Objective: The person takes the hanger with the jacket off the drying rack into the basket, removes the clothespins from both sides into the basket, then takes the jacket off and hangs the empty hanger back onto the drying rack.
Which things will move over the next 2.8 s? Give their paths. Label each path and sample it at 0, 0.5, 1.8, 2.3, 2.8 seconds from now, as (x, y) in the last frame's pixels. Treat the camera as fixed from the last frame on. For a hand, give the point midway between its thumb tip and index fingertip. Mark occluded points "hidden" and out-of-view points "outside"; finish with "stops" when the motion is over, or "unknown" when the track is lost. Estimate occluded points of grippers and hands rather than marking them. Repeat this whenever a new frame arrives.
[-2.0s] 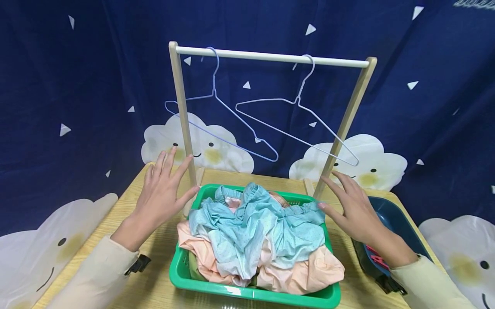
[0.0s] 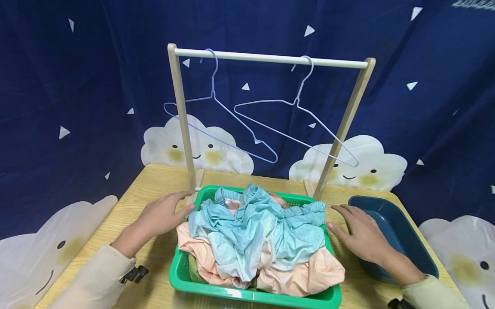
green plastic basket of clothes: (256, 245) (256, 245) (252, 215) stops
left hand: (196, 198) (195, 211) (195, 188) (186, 193) (184, 194)
right hand: (330, 214) (326, 233) (328, 203) (393, 211) (411, 231)

